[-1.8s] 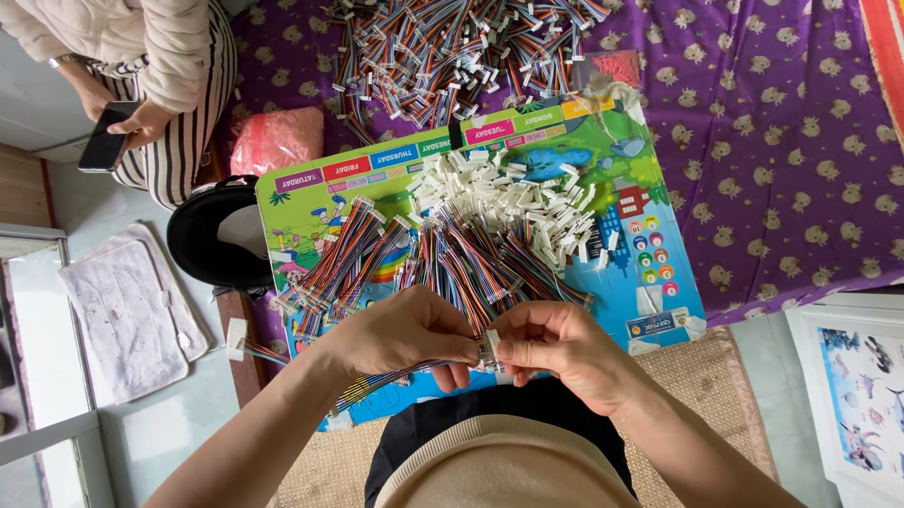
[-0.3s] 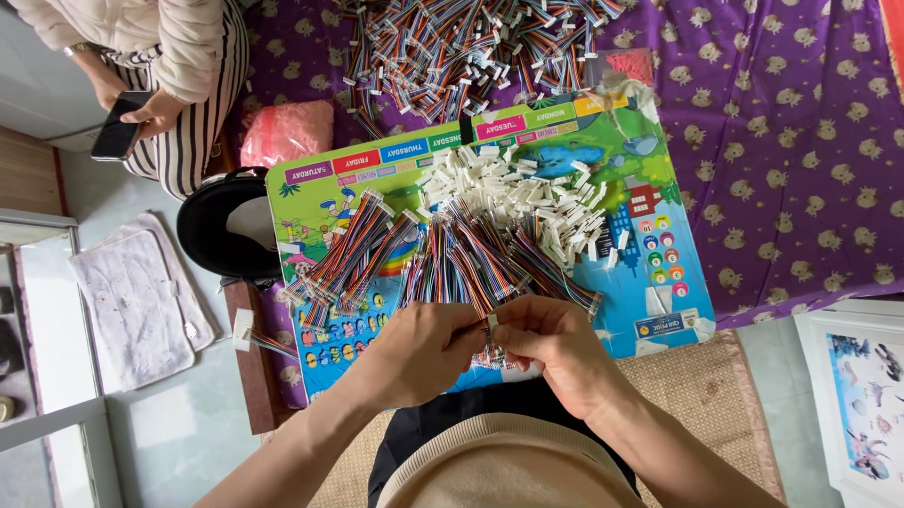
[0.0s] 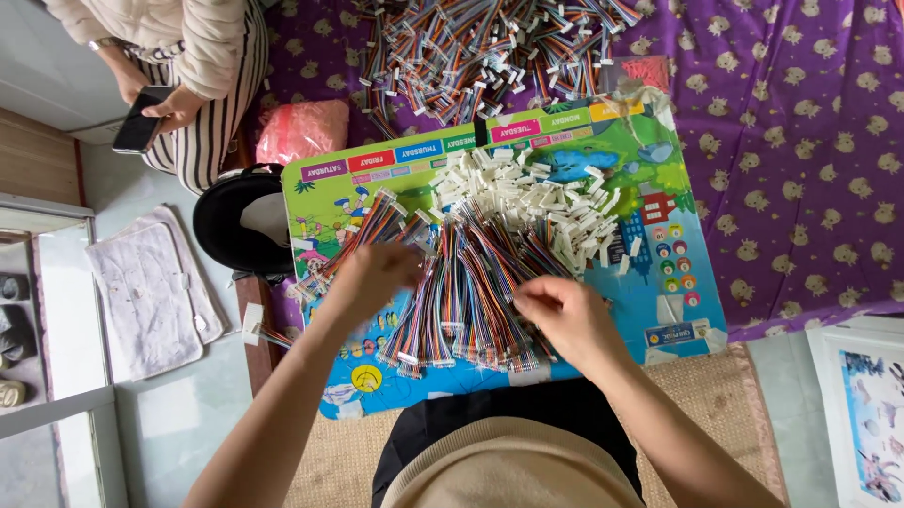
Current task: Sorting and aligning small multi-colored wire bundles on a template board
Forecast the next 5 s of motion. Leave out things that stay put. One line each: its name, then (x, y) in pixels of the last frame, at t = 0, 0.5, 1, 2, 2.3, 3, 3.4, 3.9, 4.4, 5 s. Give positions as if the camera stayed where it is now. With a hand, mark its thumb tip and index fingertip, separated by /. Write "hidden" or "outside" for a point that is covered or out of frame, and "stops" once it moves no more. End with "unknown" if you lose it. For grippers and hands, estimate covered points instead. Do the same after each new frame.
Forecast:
multicolored wire bundle: hidden (490, 292) (466, 256) (471, 362) (472, 367) (462, 369) (459, 356) (448, 375) (445, 372) (427, 369)
white plastic connector: hidden hidden hidden hidden hidden hidden hidden (530, 302) (521, 340) (514, 329)
left hand: (413, 262)/(422, 273) (467, 303)/(470, 324) (504, 318)/(468, 351) (519, 320)/(508, 343) (524, 327)/(503, 362) (522, 328)/(501, 371) (498, 315)/(500, 331) (506, 353)/(506, 362) (514, 362)/(518, 366) (500, 370)/(501, 373)
right hand: (517, 302)/(515, 301) (514, 333)/(515, 339) (501, 343)/(497, 357) (500, 288)/(487, 293) (501, 289)/(501, 309) (506, 287)/(502, 316) (519, 282)/(496, 290) (517, 314)/(507, 285) (513, 333)/(498, 320) (522, 338)/(502, 328)

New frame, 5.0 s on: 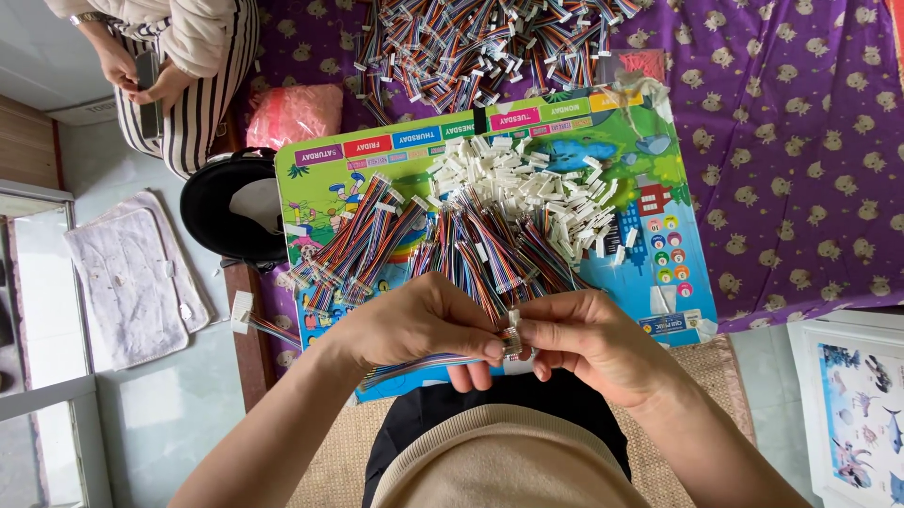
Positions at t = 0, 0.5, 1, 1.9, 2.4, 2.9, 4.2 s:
multicolored wire bundle: (428, 361) (424, 354) (422, 353) (440, 351) (468, 320) (472, 308) hidden
white plastic connector: (514, 322) (517, 334) (514, 333) (513, 321) (511, 319) (507, 302) hidden
left hand: (503, 361)/(503, 365) (504, 360)/(499, 364) (503, 355)/(499, 361) (507, 338)/(502, 350) (497, 329)/(496, 353) (492, 311)/(477, 332) (463, 248)/(463, 244)
right hand: (523, 331)/(502, 322) (528, 340)/(508, 327) (521, 342)/(509, 322) (512, 332)/(506, 322) (509, 329)/(505, 318) (508, 312)/(506, 302) (566, 189)/(580, 191)

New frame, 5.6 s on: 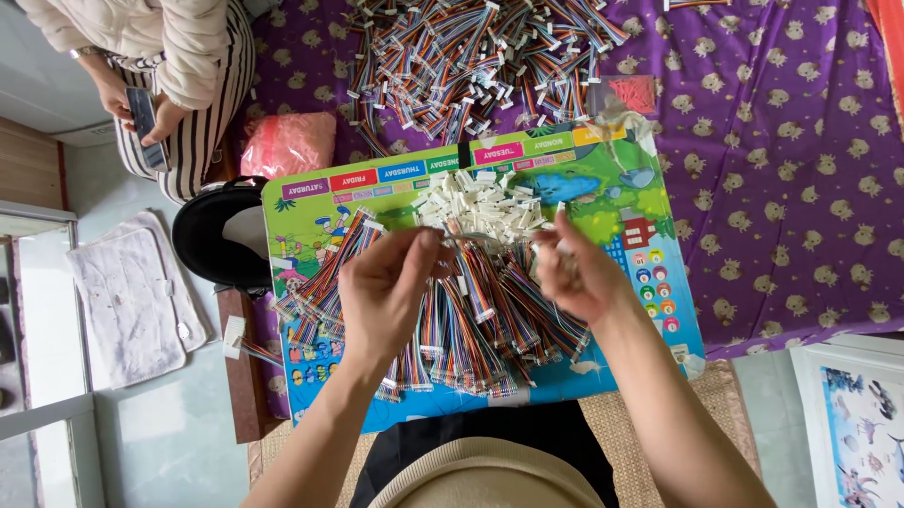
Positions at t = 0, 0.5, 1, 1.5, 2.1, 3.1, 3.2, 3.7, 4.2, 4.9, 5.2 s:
multicolored wire bundle: (477, 241) (478, 303) (464, 280) (435, 289) (441, 336) (439, 374) (438, 382) (434, 402) (432, 406) (424, 370) (420, 379)
handful of white plastic connectors: (565, 260) (530, 362) (516, 355) (503, 362) (508, 391) (525, 325) (521, 331) (499, 368) (487, 373) (518, 356) (516, 360)
left hand: (432, 236)/(449, 239) (476, 335)/(469, 328) (470, 345)/(491, 355) (452, 316)/(452, 360) (420, 261)/(432, 276) (461, 346)/(453, 372) (460, 347)/(454, 371) (483, 366)/(443, 397) (484, 358)/(459, 387) (461, 336)/(474, 343) (458, 341)/(470, 347)
right hand: (561, 211)/(536, 235) (496, 335)/(488, 346) (471, 357)/(483, 376) (455, 371)/(483, 389) (463, 404)/(501, 433) (482, 322)/(478, 312) (488, 321)/(479, 315) (472, 316)/(469, 338) (445, 333)/(443, 355) (506, 330)/(464, 302) (508, 330)/(461, 308)

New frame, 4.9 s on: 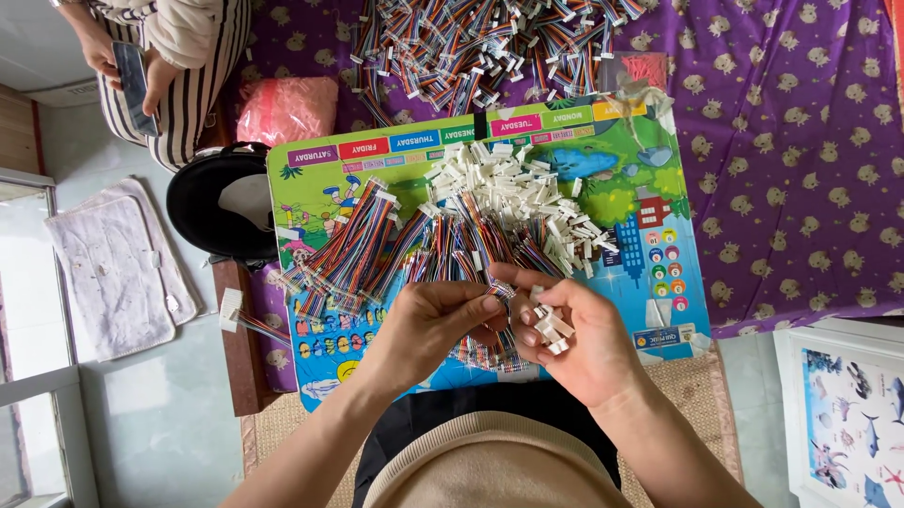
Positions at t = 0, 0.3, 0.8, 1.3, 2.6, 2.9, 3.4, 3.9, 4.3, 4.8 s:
multicolored wire bundle: (459, 336) (460, 350) (458, 368) (457, 382) (435, 372) (433, 369) (435, 369) (423, 375) (416, 380) (409, 378)
handful of white plastic connectors: (549, 325) (548, 329) (557, 353) hidden (569, 353) (567, 354) (564, 356) (564, 357) (561, 358) (549, 350)
white plastic connector: hidden hidden hidden hidden (525, 346) (522, 342) (518, 345) (512, 353) (506, 356) (500, 334)
left hand: (498, 303)/(509, 310) (494, 307)/(505, 315) (503, 336)/(509, 343) (516, 365)/(521, 368) (501, 361)/(501, 365) (499, 353)/(502, 358) (495, 356)/(497, 357) (491, 363)/(494, 366) (491, 363)/(495, 368) (493, 348)/(488, 358)
right hand: (539, 298)/(493, 271) (541, 299)/(490, 277) (518, 321)/(498, 309) (504, 321)/(492, 325) (520, 346)/(508, 332) (520, 337)/(507, 329) (516, 341)/(503, 330) (511, 348)/(505, 339) (508, 351)/(500, 340) (501, 336)/(497, 327)

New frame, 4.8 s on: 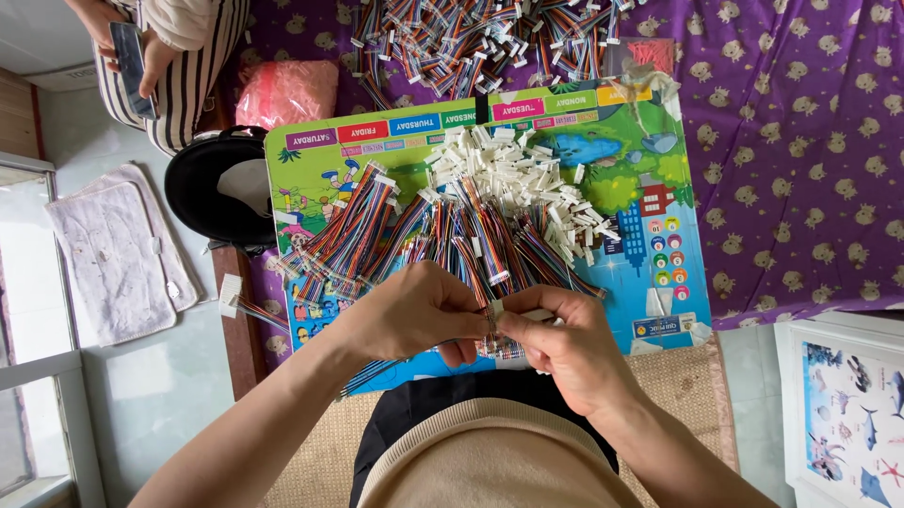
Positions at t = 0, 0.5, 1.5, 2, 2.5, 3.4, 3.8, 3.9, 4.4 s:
multicolored wire bundle: (403, 354) (425, 336) (351, 199) (343, 198) stops
multicolored wire bundle: hidden hidden (483, 292) (483, 293) (490, 250) (471, 261) (473, 291) (485, 332) (483, 340)
white plastic connector: (496, 310) (488, 319) (377, 160) (385, 161) stops
left hand: (491, 332)/(486, 343) (472, 334)/(458, 365) (385, 201)/(376, 170) (477, 325)/(473, 344) (503, 314)/(509, 336) (469, 236)/(471, 254) (491, 232)/(496, 250) (535, 283)/(525, 308) (540, 305)/(512, 339)
right hand: (499, 321)/(496, 312) (481, 334)/(480, 330) (510, 316)/(512, 326) (507, 334)/(512, 338) (497, 331)/(496, 353) (499, 337)/(522, 371) (526, 317)/(532, 350) (536, 263)/(516, 282) (517, 263)/(507, 266)

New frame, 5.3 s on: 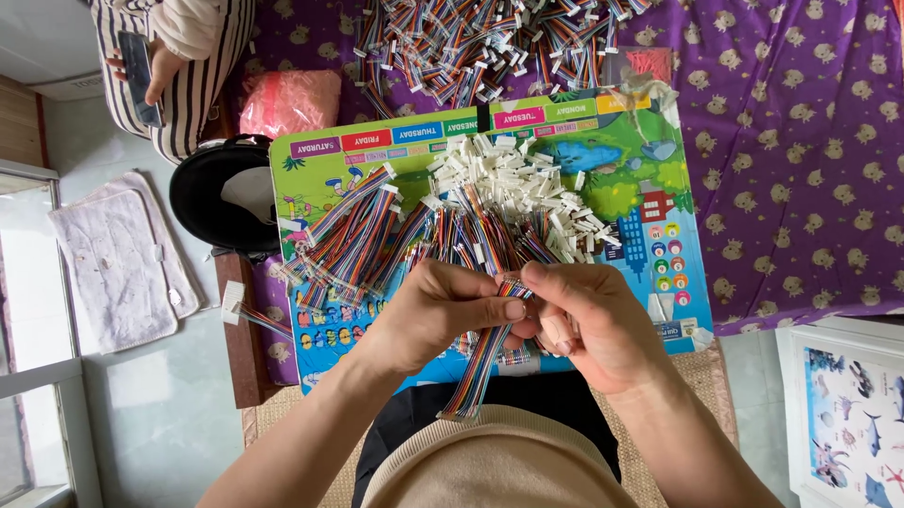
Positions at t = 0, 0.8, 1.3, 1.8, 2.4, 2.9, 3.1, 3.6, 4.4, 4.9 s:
multicolored wire bundle: (483, 356) (476, 355) (465, 338) (468, 344) (450, 338) (420, 344) (417, 346) (418, 346) (431, 339) (440, 330)
handful of white plastic connectors: (562, 339) (554, 335) (560, 300) (554, 303) (558, 330) (563, 340) (563, 343) (567, 346) (551, 322) (543, 328)
white plastic connector: hidden hidden hidden (527, 265) (519, 291) (511, 316) (510, 319) (508, 324) (500, 318) (492, 326)
left hand: (535, 312)/(529, 325) (537, 308)/(527, 329) (513, 294)/(521, 307) (512, 306)/(521, 315) (508, 324)/(514, 331) (493, 339)/(496, 344) (494, 344)/(495, 349) (494, 346)/(494, 350) (494, 336)/(494, 342) (477, 338)/(464, 364)
right hand: (532, 265)/(540, 327) (527, 268)/(521, 279) (567, 269)/(531, 253) (538, 266)/(523, 247) (521, 306)/(507, 288) (522, 321)/(505, 307) (520, 324)/(503, 309) (518, 326)/(503, 312) (496, 323)/(494, 314) (487, 336)/(482, 326)

